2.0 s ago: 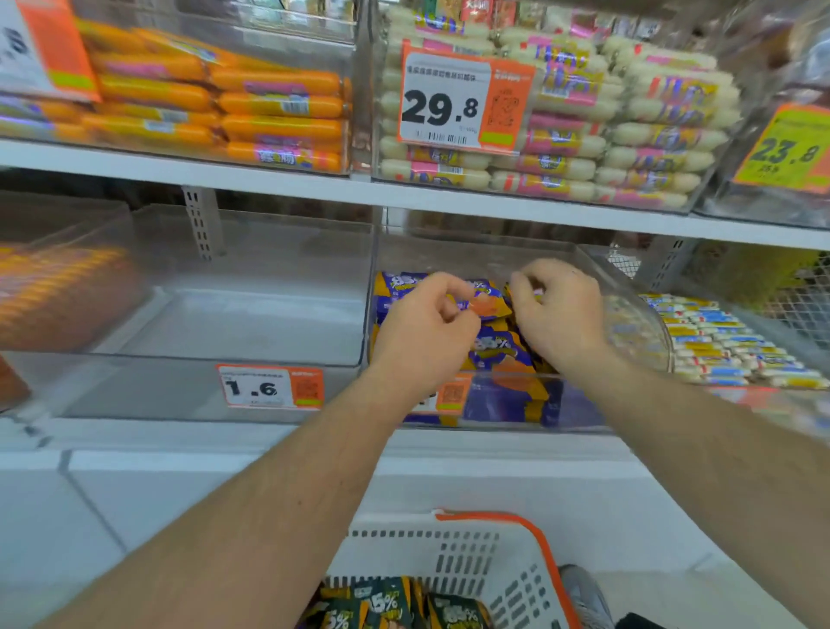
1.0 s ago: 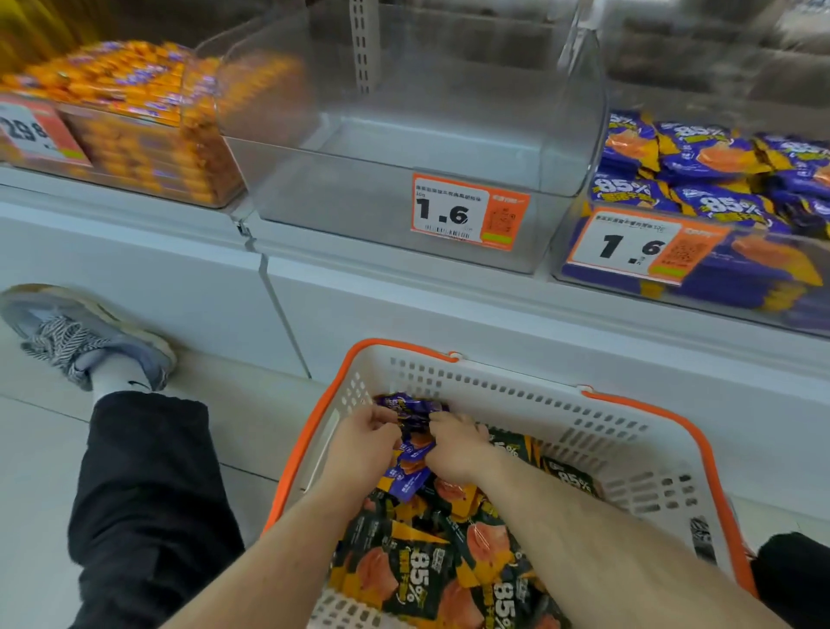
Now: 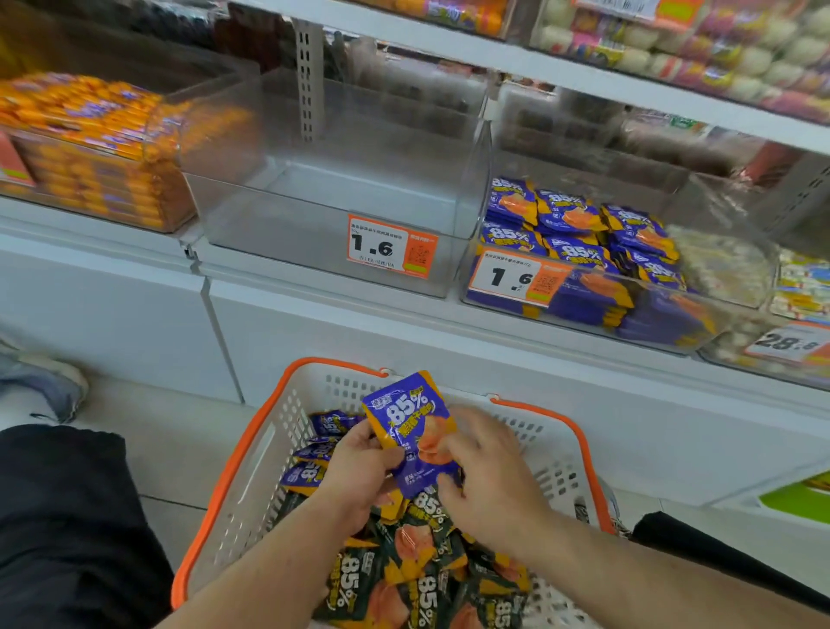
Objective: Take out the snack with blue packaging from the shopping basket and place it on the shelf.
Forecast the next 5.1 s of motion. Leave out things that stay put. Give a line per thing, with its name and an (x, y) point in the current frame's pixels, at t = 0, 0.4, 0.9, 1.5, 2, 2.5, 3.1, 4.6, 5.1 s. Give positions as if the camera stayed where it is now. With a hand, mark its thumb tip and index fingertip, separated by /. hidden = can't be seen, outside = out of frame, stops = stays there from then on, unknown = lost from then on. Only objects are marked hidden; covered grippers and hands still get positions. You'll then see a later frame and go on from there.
blue 85% snack packet: (412, 431) (466, 346) (557, 186) (503, 227) (512, 234) stops
blue 85% snack packet: hidden hidden hidden hidden (356, 461) (343, 469) (340, 463) (593, 203) (563, 244)
left hand: (404, 454)/(408, 428) (453, 386)/(460, 345) (485, 244)/(481, 204) (478, 258)/(477, 212) (451, 301)/(443, 231) (318, 446)/(318, 423) (331, 459)/(344, 470) (481, 293)/(496, 222) (482, 293)/(497, 218)
right hand: (435, 473)/(429, 441) (430, 408)/(480, 328) (531, 212)/(569, 182) (498, 235)/(506, 258) (494, 248)/(494, 230) (370, 471)/(369, 477) (347, 476)/(347, 456) (571, 217)/(597, 202) (543, 254)/(569, 263)

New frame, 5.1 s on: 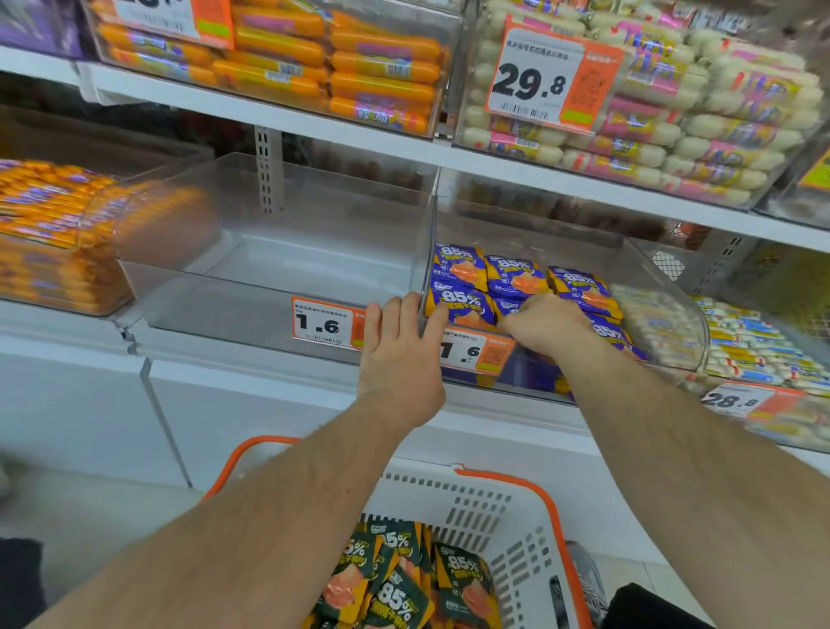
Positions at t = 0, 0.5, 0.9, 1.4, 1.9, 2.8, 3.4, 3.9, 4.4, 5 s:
blue 85% snack packet: (511, 311) (514, 312) (533, 321) stops
blue 85% snack packet: hidden hidden (302, 558) (296, 546) (298, 533) (494, 387) (589, 321) (585, 325) (607, 333) (607, 333)
left hand: (433, 365)/(441, 292) (436, 367)/(442, 286) (313, 470)/(298, 413) (270, 549)/(265, 520) (279, 520)/(298, 527) (480, 375)/(500, 377) (513, 383)/(526, 310) (513, 389)/(527, 311) (405, 488)/(415, 445) (276, 548)/(287, 534)
right hand: (493, 321)/(519, 328) (500, 316)/(541, 305) (390, 431)/(388, 419) (322, 546)/(325, 506) (314, 524)/(316, 494) (467, 429)/(497, 384) (584, 335)/(603, 307) (575, 339)/(593, 341) (431, 455)/(430, 440) (317, 585)/(321, 547)

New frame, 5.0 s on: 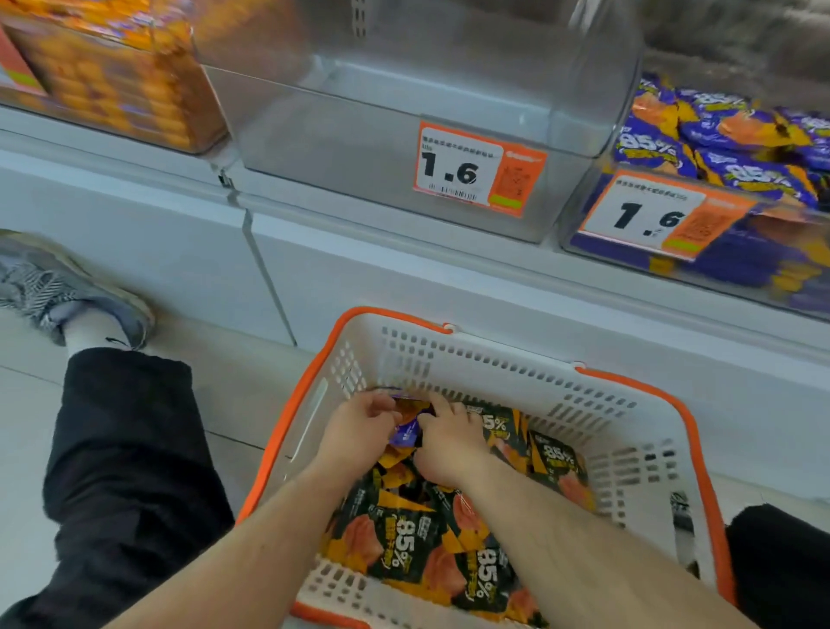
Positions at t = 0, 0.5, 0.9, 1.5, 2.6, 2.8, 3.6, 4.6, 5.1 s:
blue 85% snack packet: (407, 425) (408, 410) (456, 369) (704, 237) (639, 58) (639, 63) (658, 86) stops
blue 85% snack packet: hidden hidden hidden (421, 424) (421, 424) (421, 424) (421, 424) (406, 427) (490, 373)
left hand: (385, 415)/(394, 404) (406, 404)/(425, 413) (464, 394)/(470, 371) (652, 171)/(676, 239) (640, 61)/(648, 34) (642, 61)/(650, 30) (462, 304)/(471, 282) (394, 423)/(408, 428) (500, 401)/(504, 369)
right hand: (419, 451)/(420, 418) (418, 441)/(418, 402) (481, 453)/(494, 433) (616, 320)/(684, 263) (608, 114)/(618, 119) (609, 111)/(607, 121) (515, 307)/(500, 310) (415, 451)/(415, 416) (505, 450)/(529, 407)

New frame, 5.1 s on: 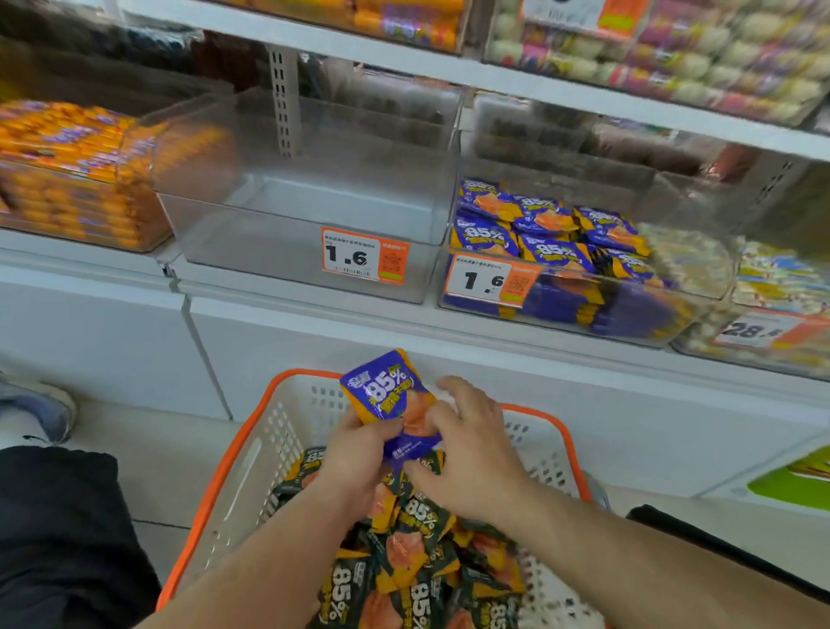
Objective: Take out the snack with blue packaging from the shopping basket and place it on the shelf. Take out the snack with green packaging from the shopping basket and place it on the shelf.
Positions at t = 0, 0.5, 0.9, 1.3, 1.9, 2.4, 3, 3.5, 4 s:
blue 85% snack packet: (393, 405) (495, 259) (561, 194) (528, 209) (532, 209) (525, 203) (544, 209) stops
left hand: (403, 427)/(405, 401) (505, 274)/(510, 277) (468, 202)/(467, 171) (466, 197)/(463, 161) (467, 195)/(456, 158) (472, 202)/(465, 164) (397, 363)/(415, 316) (358, 382)/(370, 371) (354, 393)/(367, 392)
right hand: (405, 462)/(422, 426) (475, 312)/(513, 288) (545, 213)/(573, 186) (511, 212)/(527, 215) (524, 209)/(535, 200) (528, 187)/(533, 189) (438, 313)/(434, 331) (402, 460)/(410, 463) (388, 474)/(387, 473)

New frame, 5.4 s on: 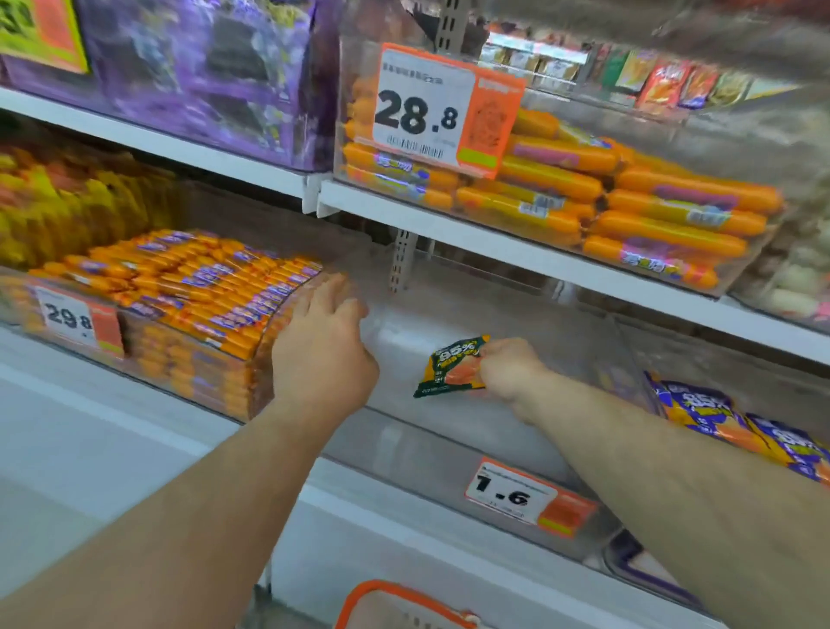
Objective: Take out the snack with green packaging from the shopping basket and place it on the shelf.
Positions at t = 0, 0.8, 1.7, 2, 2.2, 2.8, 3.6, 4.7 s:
green 85% snack packet: (456, 366) (400, 351) stops
green 85% snack packet: hidden hidden outside outside outside outside (544, 458) (457, 371)
left hand: (350, 352)/(362, 308) (342, 348)/(351, 304) outside outside outside outside/(461, 600) (482, 397)/(482, 402) (404, 363)/(403, 359)
right hand: (466, 370)/(465, 365) (386, 385)/(409, 371) outside outside outside outside (568, 493)/(560, 442) (453, 401)/(447, 370)

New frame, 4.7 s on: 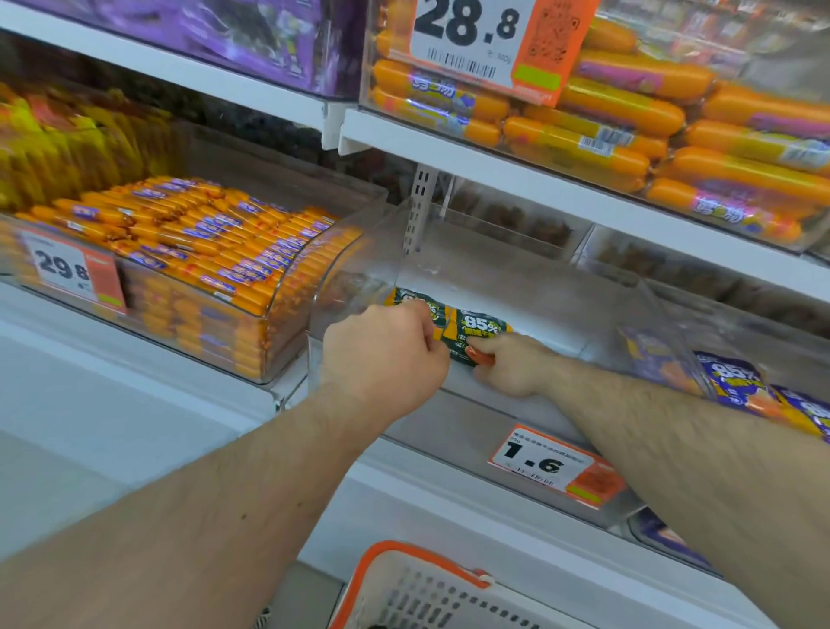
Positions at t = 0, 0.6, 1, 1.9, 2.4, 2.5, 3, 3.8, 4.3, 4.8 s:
green 85% snack packet: (477, 336) (496, 349) stops
green 85% snack packet: hidden hidden hidden outside (487, 606) (499, 572) (596, 452) (536, 386) (549, 362) (548, 372)
left hand: (430, 324)/(427, 319) (509, 351)/(504, 372) (479, 601)/(476, 603) (447, 571)/(443, 557) (485, 594)/(485, 552) (490, 576)/(506, 536) (566, 450)/(582, 449) (479, 364)/(476, 384) (484, 362)/(473, 383) (569, 457)/(547, 462)
right hand: (471, 366)/(465, 335) (550, 318)/(550, 344) (557, 532)/(566, 568) outside (524, 571)/(526, 598) (549, 533)/(543, 550) (624, 480)/(602, 449) (562, 412)/(562, 412) (551, 404)/(538, 367) (581, 351)/(568, 350)

